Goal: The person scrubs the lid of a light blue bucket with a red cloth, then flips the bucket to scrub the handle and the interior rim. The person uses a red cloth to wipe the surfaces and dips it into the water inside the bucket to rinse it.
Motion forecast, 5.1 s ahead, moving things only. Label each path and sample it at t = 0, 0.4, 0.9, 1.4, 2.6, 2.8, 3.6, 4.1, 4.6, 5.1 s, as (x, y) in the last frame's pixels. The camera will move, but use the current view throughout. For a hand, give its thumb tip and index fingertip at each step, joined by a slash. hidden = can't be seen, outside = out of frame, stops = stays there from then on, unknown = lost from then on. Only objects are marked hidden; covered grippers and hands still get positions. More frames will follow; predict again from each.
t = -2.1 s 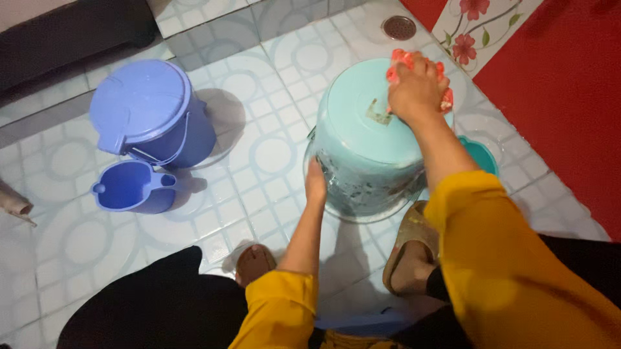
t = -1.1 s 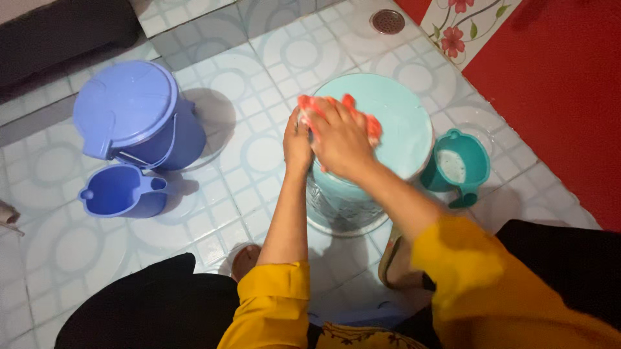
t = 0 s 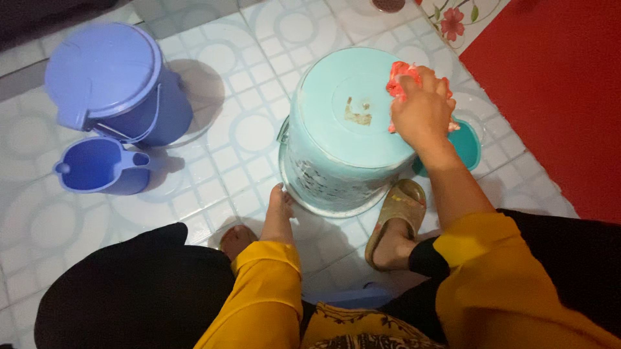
light blue bucket with white rim: (347, 132) (348, 134) (348, 132) (364, 116) (364, 117) (370, 121) (364, 102) (373, 117) (382, 129) (368, 110)
red scrubbing cloth: (413, 87) (411, 88) (425, 94) (481, 90) (443, 113) (453, 138) (456, 119) (336, 23) outside outside
left hand: (282, 183)/(291, 190) (289, 193)/(286, 195) (286, 193)/(281, 193) (281, 161)/(283, 162) (384, 182)/(393, 159) (399, 197)/(394, 163) (243, 94)/(216, 74) (280, 86)/(277, 75) (294, 40)/(289, 60) (283, 42)/(266, 50)
right hand: (398, 104)/(402, 80) (410, 99)/(411, 74) (422, 95)/(419, 77) (477, 82)/(478, 70) (443, 104)/(438, 100) (455, 133)/(458, 130) (457, 110)/(460, 100) (350, 28)/outside (325, 39)/(314, 1) outside

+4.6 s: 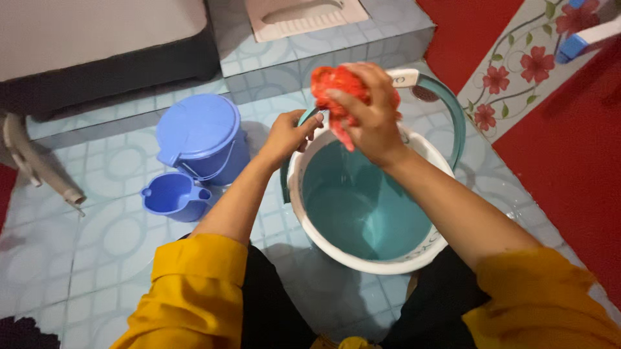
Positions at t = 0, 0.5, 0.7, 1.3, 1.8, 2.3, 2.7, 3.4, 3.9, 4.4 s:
light blue bucket with white rim: (373, 192) (362, 175) (367, 177) (369, 177) (361, 173) (357, 171) (357, 167) (360, 168) stops
red scrubbing cloth: (344, 97) (365, 70) (309, 116) (420, 70) (415, 69) (405, 68) (446, 66) (527, 58) (434, 69) (439, 80)
left hand: (319, 117)/(315, 129) (310, 118)/(298, 122) (306, 129)/(301, 126) (310, 123)/(301, 123) (325, 104)/(307, 99) (329, 105)/(309, 103) (329, 105)/(310, 104) (330, 109)/(309, 108) (333, 109)/(312, 108) (337, 114)/(317, 112)
right hand: (338, 121)/(329, 99) (356, 79)/(348, 60) (304, 131)/(291, 114) (421, 44)/(428, 34) (415, 47)/(418, 41) (420, 42)/(422, 37) (471, 35)/(456, 32) (565, 33)/(561, 14) (426, 79)/(429, 45) (427, 78)/(425, 54)

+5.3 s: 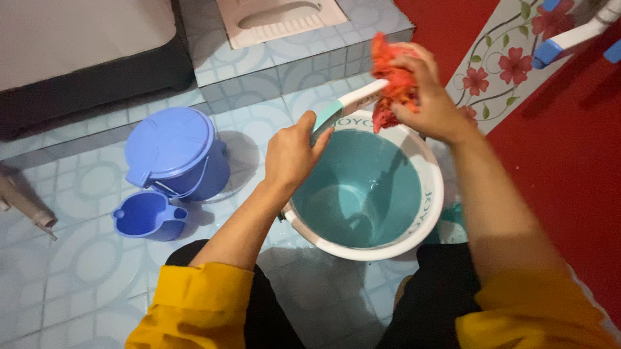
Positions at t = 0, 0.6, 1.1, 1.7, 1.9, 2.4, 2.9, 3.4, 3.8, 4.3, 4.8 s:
red scrubbing cloth: (393, 81) (407, 78) (424, 109) (417, 129) (416, 110) (415, 105) (412, 78) (409, 79) (413, 96) (407, 72) (413, 91)
right hand: (398, 106)/(398, 68) (411, 106)/(412, 74) (424, 111)/(430, 88) (417, 114)/(426, 97) (415, 103)/(427, 85) (415, 96)/(426, 77) (412, 88)/(417, 64) (414, 94)/(412, 70) (418, 90)/(425, 72) (419, 89)/(413, 66) (424, 90)/(426, 70)

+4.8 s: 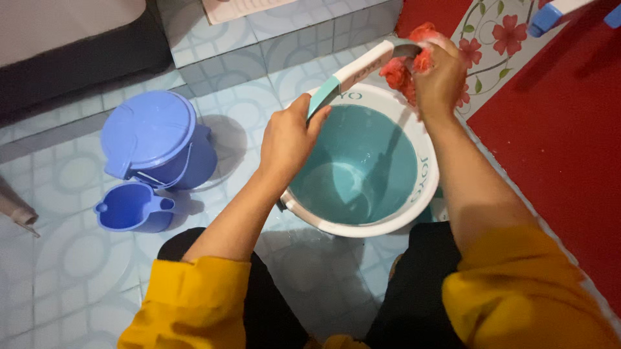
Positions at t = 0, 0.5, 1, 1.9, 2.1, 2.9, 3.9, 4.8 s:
red scrubbing cloth: (408, 64) (405, 50) (399, 52) (419, 117) (417, 90) (401, 74) (416, 64) (342, 74)
left hand: (328, 109)/(311, 115) (331, 110)/(313, 114) (334, 111)/(316, 116) (332, 109)/(314, 114) (333, 111)/(320, 111) (334, 113)/(324, 112) (330, 112)/(320, 112) (332, 113)/(319, 115)
right hand: (421, 63)/(422, 40) (413, 60)/(413, 39) (414, 60)/(405, 40) (421, 104)/(430, 92) (424, 78)/(430, 65) (416, 74)/(414, 51) (421, 57)/(429, 28) (350, 94)/(333, 62)

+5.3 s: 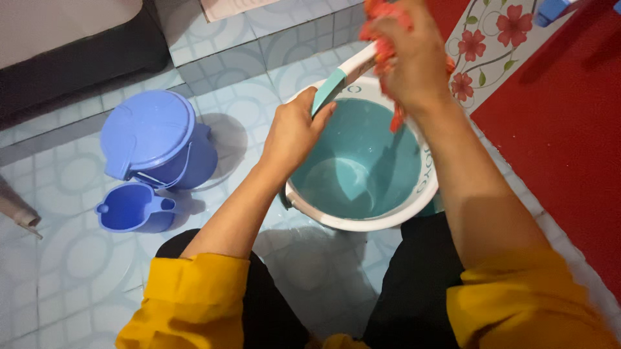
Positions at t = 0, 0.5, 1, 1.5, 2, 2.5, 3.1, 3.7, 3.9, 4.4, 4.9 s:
light blue bucket with white rim: (361, 155) (359, 156) (360, 156) (355, 159) (350, 157) (349, 157) (346, 154) (351, 155) (349, 154) stops
red scrubbing cloth: (386, 47) (369, 44) (342, 75) (335, 96) (342, 92) (342, 88) (359, 67) (339, 113) (372, 89) (339, 65) (334, 77)
left hand: (334, 106)/(322, 105) (332, 111)/(320, 105) (332, 113)/(320, 109) (330, 114)/(318, 112) (334, 114)/(319, 113) (334, 117)/(321, 115) (330, 117)/(318, 118) (330, 120)/(320, 118) (332, 120)/(323, 120) (326, 122)/(318, 124) (343, 128)/(322, 124)
right hand: (380, 58)/(370, 31) (364, 61)/(362, 40) (333, 102)/(323, 82) (335, 114)/(318, 96) (338, 107)/(325, 92) (342, 111)/(328, 95) (351, 102)/(341, 69) (340, 119)/(332, 94) (364, 93)/(363, 62) (337, 80)/(348, 31) unknown

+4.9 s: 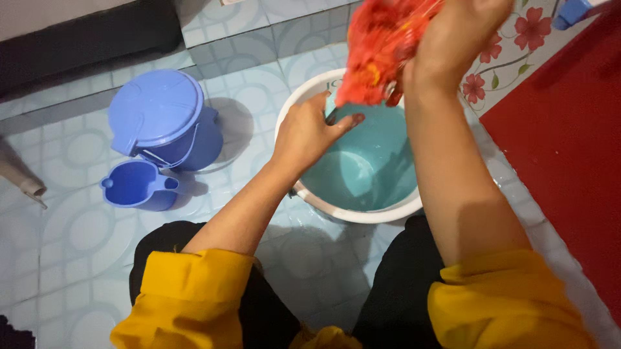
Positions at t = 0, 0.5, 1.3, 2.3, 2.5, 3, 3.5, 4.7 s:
light blue bucket with white rim: (357, 147) (358, 148) (359, 150) (373, 154) (370, 150) (351, 143) (349, 137) (341, 147)
red scrubbing cloth: (354, 65) (348, 76) (358, 65) (439, 94) (426, 71) (408, 59) (399, 50) (378, 69)
left hand: (358, 120)/(336, 114) (341, 96)/(332, 123) (326, 87)/(322, 127) (319, 87)/(323, 128) (322, 88)/(325, 131) (328, 94)/(330, 135) (377, 119)/(378, 128) (313, 91)/(307, 84)

